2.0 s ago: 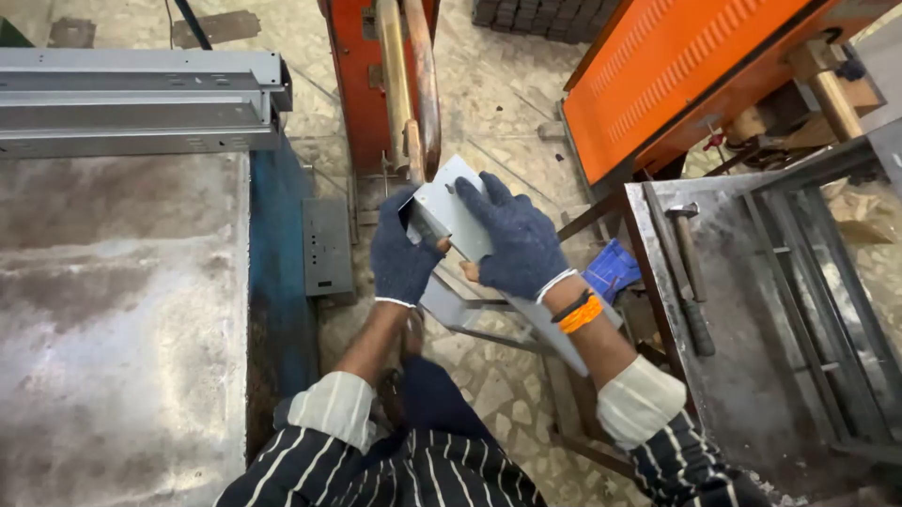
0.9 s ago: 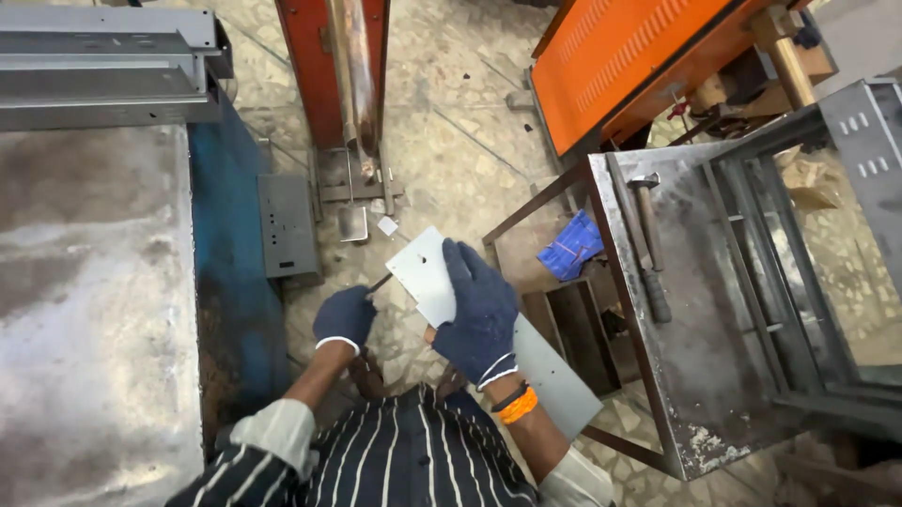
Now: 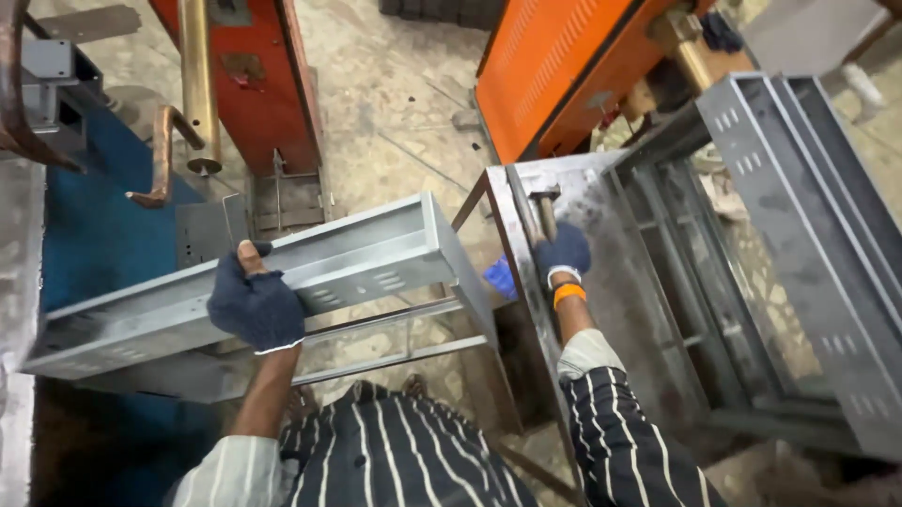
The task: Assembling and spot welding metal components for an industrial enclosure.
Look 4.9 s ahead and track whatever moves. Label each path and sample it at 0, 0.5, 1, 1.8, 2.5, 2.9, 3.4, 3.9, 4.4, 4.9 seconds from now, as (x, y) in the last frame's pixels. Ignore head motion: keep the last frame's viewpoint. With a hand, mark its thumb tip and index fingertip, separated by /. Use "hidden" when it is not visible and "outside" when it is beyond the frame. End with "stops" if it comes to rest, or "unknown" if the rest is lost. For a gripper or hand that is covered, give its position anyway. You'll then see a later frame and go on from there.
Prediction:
grey sheet-metal enclosure frame: (282, 303) (280, 309) (310, 304) (274, 317) (269, 330) (272, 328) (271, 331) (267, 345) (272, 345) (314, 318)
wooden-handled hammer: (550, 225) (556, 228) (509, 258) (453, 317) (452, 336) (444, 342) (460, 348) (530, 247) (548, 222) (548, 222)
small flat metal strip: (235, 223) (231, 217) (239, 221) (228, 227) (207, 251) (208, 249) (204, 253) (195, 263) (224, 271) (326, 244)
left hand: (243, 241)/(261, 254) (242, 235)/(254, 248) (247, 239)/(258, 253) (232, 249)/(248, 265) (210, 272)/(231, 279) (213, 271)/(235, 276) (210, 274)/(224, 283) (206, 284)/(216, 305) (229, 289)/(236, 305) (324, 262)/(324, 273)
right hand: (538, 235)/(553, 228) (554, 239)/(566, 243) (510, 270)/(497, 282) (460, 291)/(448, 292) (441, 309)/(430, 330) (446, 314)/(437, 340) (456, 314)/(442, 346) (515, 250)/(518, 237) (505, 225)/(510, 208) (350, 319)/(356, 322)

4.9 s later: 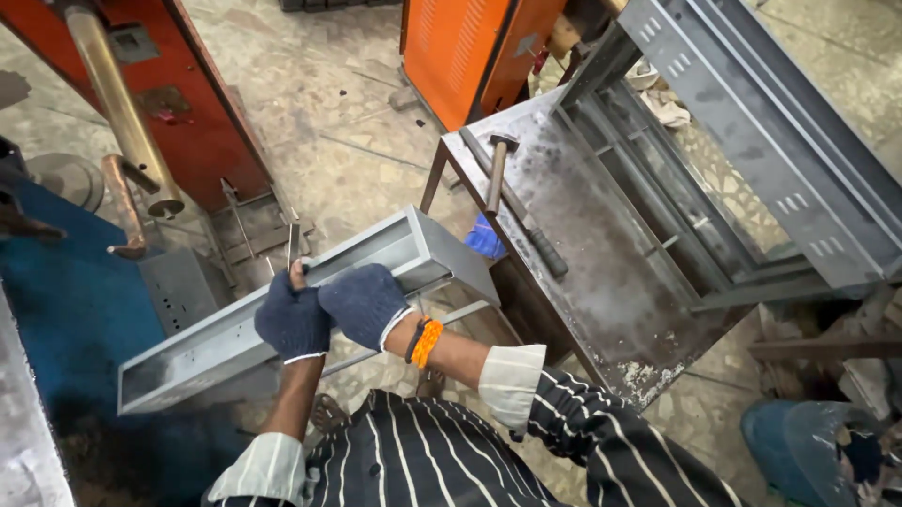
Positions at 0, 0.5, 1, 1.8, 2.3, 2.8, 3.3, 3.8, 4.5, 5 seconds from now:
grey sheet-metal enclosure frame: (303, 317) (282, 310) (231, 328) (262, 331) (240, 412) (203, 454) (154, 442) (113, 399) (134, 380) (157, 375)
small flat metal strip: (293, 246) (276, 249) (313, 269) (36, 289) (164, 320) (81, 398) (34, 381) outside (44, 260) (66, 265)
left hand: (296, 263)/(300, 274) (274, 280)/(271, 272) (312, 286)/(307, 269) (13, 336)/(36, 332) (157, 345)/(185, 358) (100, 418)/(118, 428) (37, 402)/(80, 414) outside/(54, 353) (30, 285)/(78, 306) (62, 289)/(107, 311)
right hand: (337, 308)/(343, 310) (375, 289)/(381, 269) (323, 315)/(325, 307) (371, 304)/(374, 280) (363, 349)/(363, 317) (270, 360)/(260, 329) (220, 345)/(216, 315) (169, 353)/(183, 243) (179, 301)/(169, 207) (213, 300)/(207, 217)

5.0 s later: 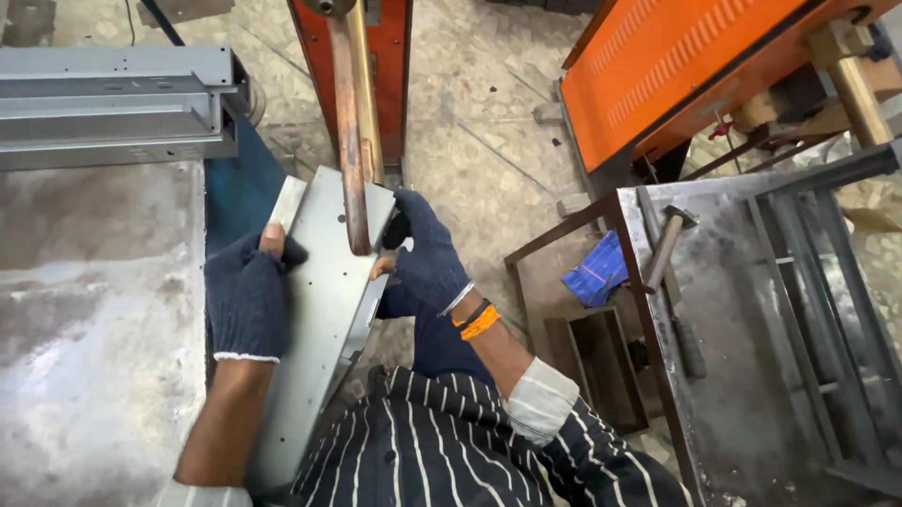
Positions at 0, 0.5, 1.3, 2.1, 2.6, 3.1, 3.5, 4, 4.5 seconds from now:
grey sheet-metal enclosure frame: (313, 327) (307, 340) (318, 325) (326, 340) (325, 338) (321, 336) (311, 337) (308, 345) (316, 348)
small flat metal strip: (286, 206) (307, 295) (421, 229) hidden hidden hidden hidden hidden (378, 257)
left hand: (280, 227)/(297, 255) (282, 297)/(294, 281) (335, 246)/(308, 198) (342, 258)/(316, 210) (338, 253)/(310, 211) (334, 246)/(303, 208) (326, 252)/(302, 210) (321, 268)/(300, 228) (326, 271)/(303, 232)
right hand: (372, 273)/(396, 197) (376, 304)/(401, 288) (437, 243)/(430, 227) (406, 214)/(389, 205) (366, 275)/(393, 204) (360, 249)/(385, 200) (356, 257)/(377, 202) (351, 279)/(373, 210) (382, 237)/(374, 220)

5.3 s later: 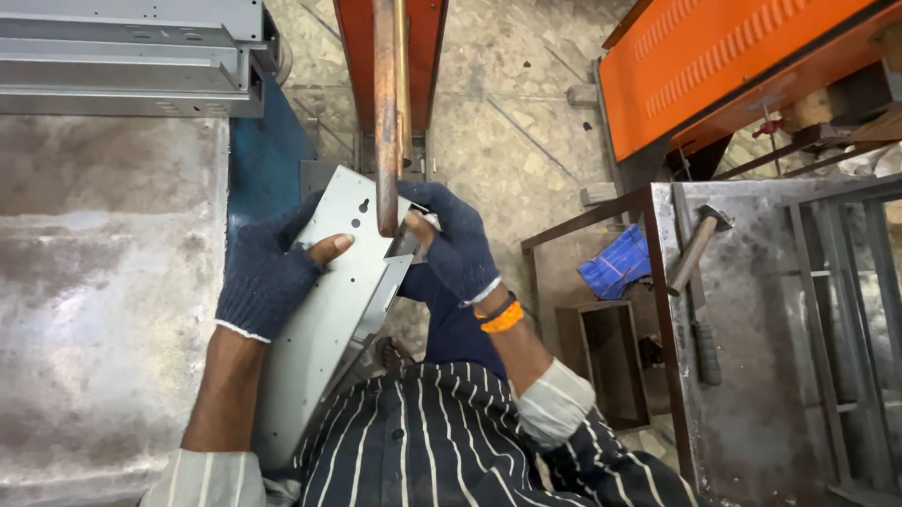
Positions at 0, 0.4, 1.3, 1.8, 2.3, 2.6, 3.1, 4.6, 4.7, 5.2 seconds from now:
grey sheet-metal enclosure frame: (327, 313) (321, 294) (330, 293) (334, 289) (271, 274) (252, 261) (246, 263) (338, 382) (350, 378) (437, 307)
small flat metal strip: (404, 232) hidden hidden hidden hidden hidden hidden (478, 272) (441, 293) (455, 197)
left hand: (349, 240)/(321, 198) (350, 230)/(335, 185) (357, 221)/(348, 176) (358, 202)/(342, 162) (341, 206)/(314, 152) (343, 195)/(308, 171) (344, 201)/(304, 179) (418, 293)/(398, 246) (445, 310)/(431, 253) (478, 214)/(478, 230)
right hand: (407, 219)/(403, 189) (383, 253)/(419, 192) (396, 244)/(419, 181) (403, 231)/(420, 168) (384, 268)/(412, 193) (378, 281)/(408, 206) (395, 292)/(408, 209) (500, 270)/(501, 264) (485, 286)/(481, 277) (630, 259)/(652, 253)

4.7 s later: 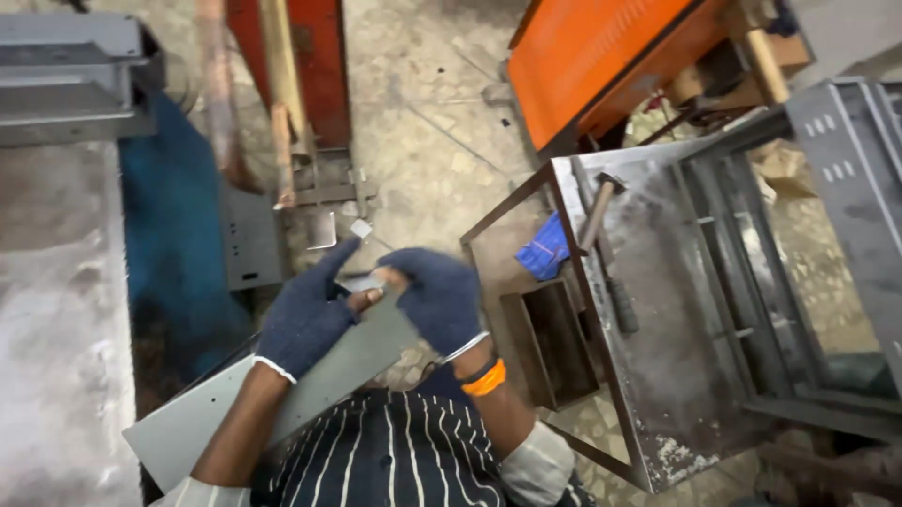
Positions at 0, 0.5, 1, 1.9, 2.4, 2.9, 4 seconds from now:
grey sheet-metal enclosure frame: (282, 383) (363, 298) (417, 272) (434, 253) (404, 270) (373, 288) (343, 321)
wooden-handled hammer: (596, 211) (591, 196) (589, 197) (552, 229) (497, 247) (499, 244) (468, 285)
small flat metal strip: (359, 282) (361, 189) (383, 165) (391, 162) (343, 179) (302, 200) (301, 223)
left hand: (369, 299)/(349, 247) (386, 201)/(392, 218) (407, 173)/(416, 185) (413, 170)/(421, 184) (369, 182)/(384, 198) (329, 204)/(344, 219) (328, 228)/(336, 251)
right hand: (397, 265)/(392, 257) (548, 227)/(567, 217) (571, 231)/(568, 231) (524, 218)/(528, 216) (475, 230)/(482, 234) (477, 239)/(488, 209) (447, 294)/(444, 256)

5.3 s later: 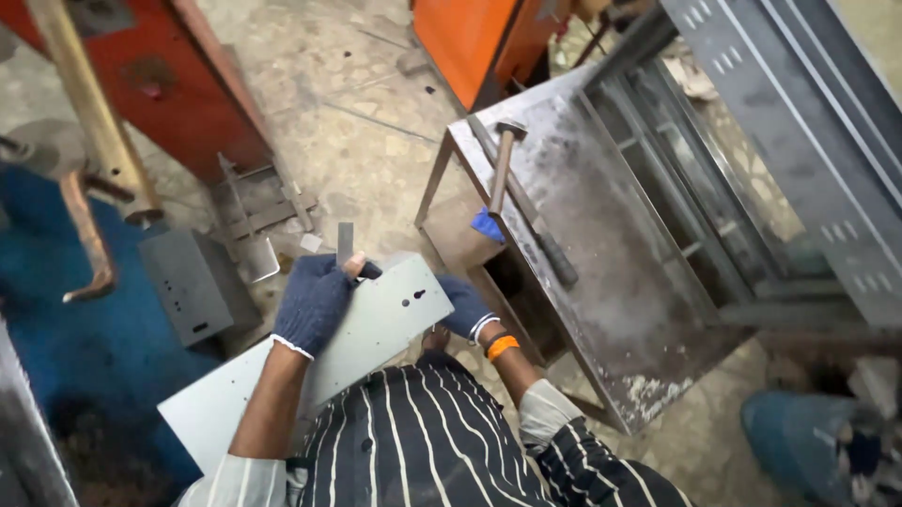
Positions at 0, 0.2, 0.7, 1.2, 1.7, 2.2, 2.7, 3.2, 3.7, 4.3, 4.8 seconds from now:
grey sheet-metal enclosure frame: (313, 359) (297, 345) (416, 273) (584, 248) (677, 226) (684, 188) (710, 183) (715, 193) stops
small flat metal strip: (345, 242) (353, 234) (297, 80) (311, 176) (413, 224) (439, 206) (445, 211) (418, 220) (379, 246) stops
left hand: (359, 252)/(366, 269) (367, 252)/(374, 279) (322, 104)/(330, 126) (329, 184)/(350, 189) (422, 228)/(432, 255) (446, 208)/(456, 237) (451, 211)/(461, 239) (425, 222)/(439, 247) (387, 244)/(404, 263) stops
right hand: (428, 305)/(423, 287) (447, 326)/(437, 304) (447, 307)/(478, 316) (591, 211)/(639, 245) (662, 146)/(703, 165) (653, 140)/(681, 134) (664, 139)/(693, 112) (475, 189)/(507, 175) (492, 199)/(501, 166) (503, 204)/(509, 170) (498, 208)/(506, 180)

